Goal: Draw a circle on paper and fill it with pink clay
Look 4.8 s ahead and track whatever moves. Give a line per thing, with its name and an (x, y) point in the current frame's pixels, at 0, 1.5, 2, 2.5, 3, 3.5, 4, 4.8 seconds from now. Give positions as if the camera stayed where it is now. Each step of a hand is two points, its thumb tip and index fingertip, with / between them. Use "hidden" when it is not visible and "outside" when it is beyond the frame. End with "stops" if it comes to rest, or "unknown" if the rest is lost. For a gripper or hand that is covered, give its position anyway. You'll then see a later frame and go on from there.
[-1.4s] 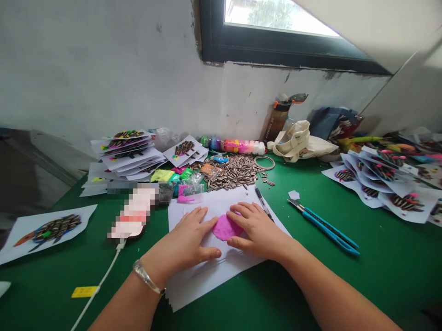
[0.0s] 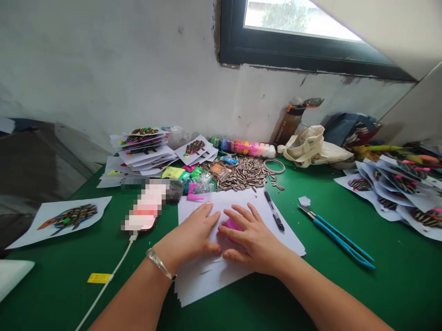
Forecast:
left hand: (223, 250)/(225, 220) (219, 254)/(223, 217) (218, 256)/(221, 216) (221, 259)/(220, 216) (222, 261)/(220, 215) (221, 259)/(219, 215) (220, 259)/(220, 214) (219, 254)/(222, 215)
right hand: (224, 256)/(219, 235) (226, 265)/(221, 244) (227, 266)/(218, 240) (231, 264)/(220, 240) (231, 264)/(221, 238) (232, 266)/(221, 242) (234, 271)/(222, 245) (235, 274)/(223, 246)

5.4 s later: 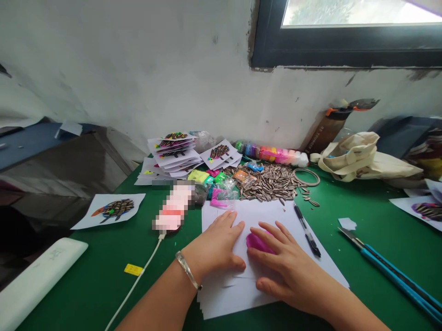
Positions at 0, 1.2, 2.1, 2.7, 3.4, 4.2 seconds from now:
right hand: (260, 287)/(247, 254) (265, 283)/(253, 256) (261, 282)/(249, 259) (267, 286)/(249, 249) (266, 293)/(250, 258) (266, 289)/(251, 254)

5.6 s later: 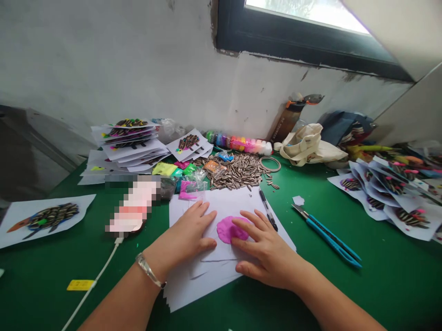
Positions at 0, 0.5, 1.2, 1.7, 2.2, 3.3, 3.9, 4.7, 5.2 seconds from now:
right hand: (238, 270)/(230, 244) (241, 265)/(232, 243) (241, 267)/(236, 247) (244, 257)/(239, 236) (235, 243)/(234, 227) (230, 237)/(231, 215) (228, 235)/(229, 215) (252, 247)/(248, 222) (254, 255)/(247, 232)

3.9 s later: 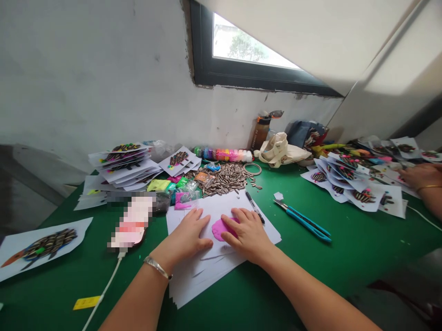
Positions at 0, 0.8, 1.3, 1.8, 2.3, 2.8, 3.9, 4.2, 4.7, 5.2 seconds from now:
right hand: (223, 234)/(222, 217) (243, 240)/(238, 219) (246, 246)/(239, 228) (245, 244)/(239, 231) (244, 241)/(239, 227) (243, 241)/(239, 225) (226, 231)/(223, 221) (227, 230)/(225, 222) (227, 230)/(223, 224) (228, 231)/(223, 218)

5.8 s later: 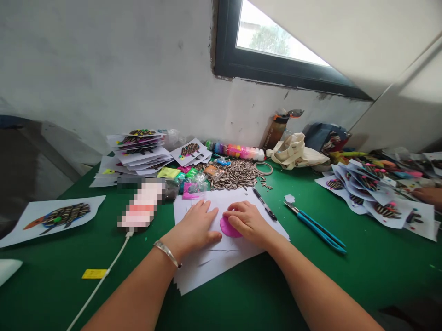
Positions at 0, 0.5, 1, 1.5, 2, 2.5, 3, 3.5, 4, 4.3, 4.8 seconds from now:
right hand: (229, 218)/(222, 219) (226, 224)/(218, 223) (227, 232)/(219, 227) (228, 241)/(221, 227) (230, 244)/(222, 225) (230, 243)/(223, 229) (231, 243)/(223, 225) (238, 222)/(231, 212) (233, 226)/(228, 215) (240, 219)/(234, 211) (240, 219)/(233, 216)

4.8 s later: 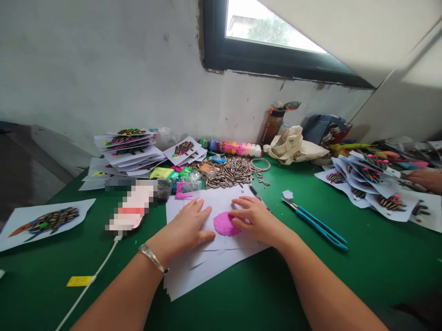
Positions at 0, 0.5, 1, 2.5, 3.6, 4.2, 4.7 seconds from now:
right hand: (235, 218)/(227, 216) (245, 215)/(229, 213) (243, 214)/(230, 217) (229, 229)/(228, 204) (224, 227)/(226, 203) (223, 232)/(225, 205) (221, 230)/(225, 204)

